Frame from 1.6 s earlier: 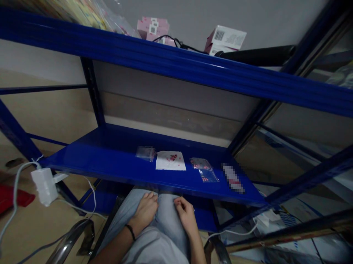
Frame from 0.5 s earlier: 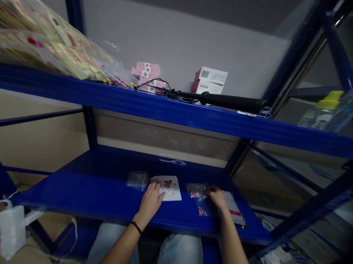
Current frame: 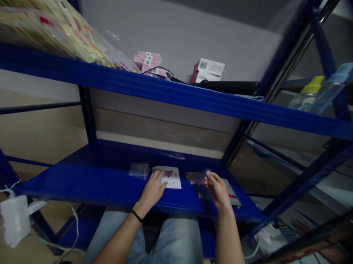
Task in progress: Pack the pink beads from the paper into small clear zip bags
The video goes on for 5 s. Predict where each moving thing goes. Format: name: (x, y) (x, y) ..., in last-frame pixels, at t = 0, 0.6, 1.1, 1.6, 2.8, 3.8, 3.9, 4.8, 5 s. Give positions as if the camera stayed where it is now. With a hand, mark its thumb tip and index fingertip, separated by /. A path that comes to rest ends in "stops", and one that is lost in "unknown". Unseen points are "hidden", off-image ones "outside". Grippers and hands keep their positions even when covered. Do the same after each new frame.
small clear zip bag: (203, 177) (167, 192) (168, 198) (164, 205) (160, 208) (159, 211) (156, 203) (168, 186) (141, 172)
left hand: (166, 181)/(166, 173) (163, 199)/(168, 192) (165, 211)/(169, 199) (160, 208)/(166, 208) (155, 207)/(155, 217) (164, 219)/(164, 201) (163, 210)/(164, 194) (167, 193)/(173, 184) (139, 172)/(144, 165)
right hand: (206, 174)/(206, 176) (165, 195)/(164, 198) (162, 205)/(161, 206) (162, 205)/(162, 211) (167, 211)/(162, 215) (169, 205)/(166, 206) (175, 195)/(172, 192) (183, 187)/(181, 182) (189, 168)/(186, 166)

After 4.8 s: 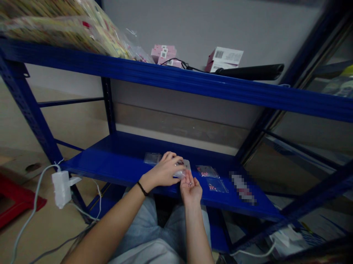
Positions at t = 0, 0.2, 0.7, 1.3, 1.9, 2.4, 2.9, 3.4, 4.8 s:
small clear zip bag: (180, 172) (155, 158) (156, 159) hidden hidden hidden hidden hidden hidden
small clear zip bag: hidden hidden hidden hidden (211, 172) (209, 171) (214, 166) (175, 179) (171, 184)
left hand: (179, 179)/(185, 171) (154, 158)/(158, 153) (157, 168)/(158, 155) (161, 170)/(161, 159) (163, 169)/(165, 161) (165, 177)/(168, 172) (170, 176)/(174, 173) (170, 179)/(175, 176) (169, 186)/(172, 192)
right hand: (194, 177)/(192, 172) (200, 161)/(197, 158) (181, 157)/(181, 160) (204, 158)/(202, 158) (221, 174)/(218, 174) (216, 172)/(216, 171) (216, 166)/(215, 165) (177, 180)/(175, 180) (174, 188)/(174, 195)

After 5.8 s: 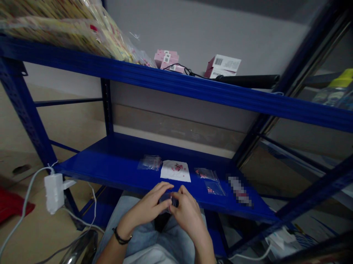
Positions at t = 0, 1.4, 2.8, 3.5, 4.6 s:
small clear zip bag: (170, 199) (168, 173) (156, 162) hidden hidden
small clear zip bag: hidden hidden (204, 173) (206, 173) (176, 184)
left hand: (170, 204)/(174, 192) (171, 180)/(175, 168) (159, 170)/(158, 156) (175, 197)/(178, 197) (176, 189)/(177, 188)
right hand: (170, 204)/(168, 201) (202, 165)/(199, 161) (214, 172)/(216, 173) (214, 175)/(214, 175) (173, 187)/(171, 191)

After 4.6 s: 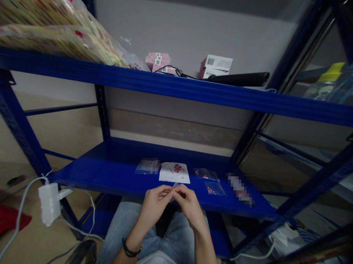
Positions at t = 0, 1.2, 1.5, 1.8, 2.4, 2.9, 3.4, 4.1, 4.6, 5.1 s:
small clear zip bag: (175, 187) (166, 187) (170, 194) (167, 188) (170, 193) (172, 201) (170, 204) (177, 192) (176, 198) (134, 160)
left hand: (174, 192)/(176, 191) (172, 194)/(174, 196) (173, 196)/(174, 199) (173, 195)/(175, 199) (165, 195)/(166, 198) (176, 210)/(176, 195) (176, 216)/(176, 192) (179, 207)/(181, 189) (178, 201)/(181, 193) (132, 154)/(141, 152)
right hand: (172, 191)/(170, 195) (171, 197)/(167, 192) (171, 197)/(167, 193) (174, 192)/(168, 195) (177, 197)/(173, 199) (172, 204)/(171, 204) (170, 203)/(169, 202) (184, 185)/(179, 183) (179, 189)/(176, 189) unknown

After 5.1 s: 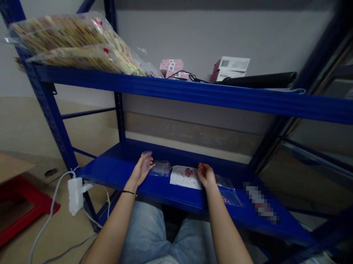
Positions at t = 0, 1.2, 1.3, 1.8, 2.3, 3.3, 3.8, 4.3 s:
left hand: (145, 155)/(153, 154) (170, 180)/(172, 175) (169, 180)/(171, 176) (167, 179)/(169, 178) stops

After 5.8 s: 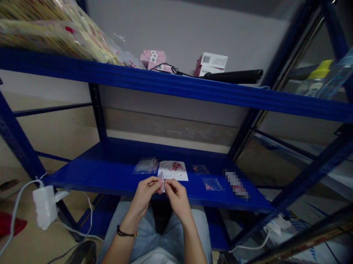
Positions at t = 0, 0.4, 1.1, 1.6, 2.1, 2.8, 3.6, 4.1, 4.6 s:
small clear zip bag: (162, 183) (162, 180) (168, 190) (167, 195) (168, 198) (173, 178) (148, 164) (150, 166) hidden
left hand: (163, 182)/(163, 184) (166, 184)/(170, 186) (168, 189)/(170, 197) (163, 193)/(163, 199) (172, 214)/(173, 188) (177, 188)/(177, 174) (151, 167)/(152, 158) (161, 176)/(159, 161) (166, 175)/(164, 160)
right hand: (166, 184)/(162, 184) (167, 186)/(162, 183) (170, 190)/(168, 181) (171, 197)/(166, 203) (169, 202)/(168, 201) (192, 178)/(186, 176) (196, 166)/(193, 163) (181, 152)/(180, 156) (179, 155)/(176, 159)

